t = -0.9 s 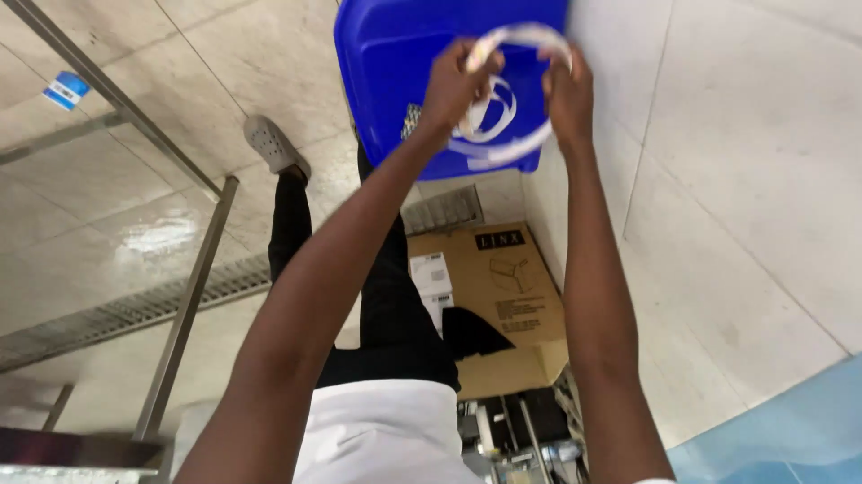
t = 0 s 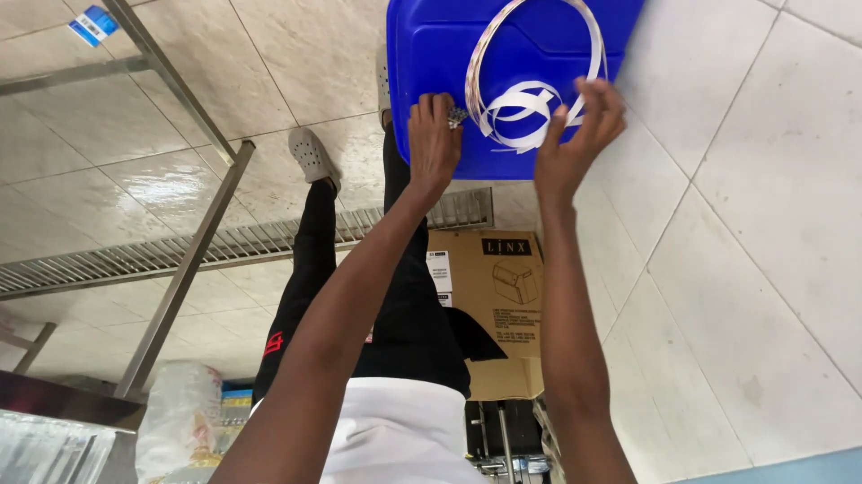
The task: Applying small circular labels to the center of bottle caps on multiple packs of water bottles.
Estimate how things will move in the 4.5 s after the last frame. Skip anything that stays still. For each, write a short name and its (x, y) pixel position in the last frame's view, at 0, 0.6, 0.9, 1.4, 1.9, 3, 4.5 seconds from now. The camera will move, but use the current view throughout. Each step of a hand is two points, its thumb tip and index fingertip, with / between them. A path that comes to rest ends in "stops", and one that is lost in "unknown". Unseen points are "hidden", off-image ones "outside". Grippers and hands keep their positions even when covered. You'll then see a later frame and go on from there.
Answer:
small bundle of sticker sheets: (455, 118) (352, 215) (197, 347) outside (140, 430) (410, 252) outside
left hand: (454, 124)/(449, 104) (377, 222)/(351, 176) (246, 315)/(240, 280) (131, 442)/(116, 419) (167, 407)/(188, 371) (420, 227)/(430, 212) outside/(244, 387)
right hand: (562, 104)/(575, 79) (373, 203)/(379, 178) (232, 331)/(219, 318) (101, 466)/(78, 468) (196, 398)/(188, 402) (427, 252)/(417, 258) (238, 423)/(236, 409)

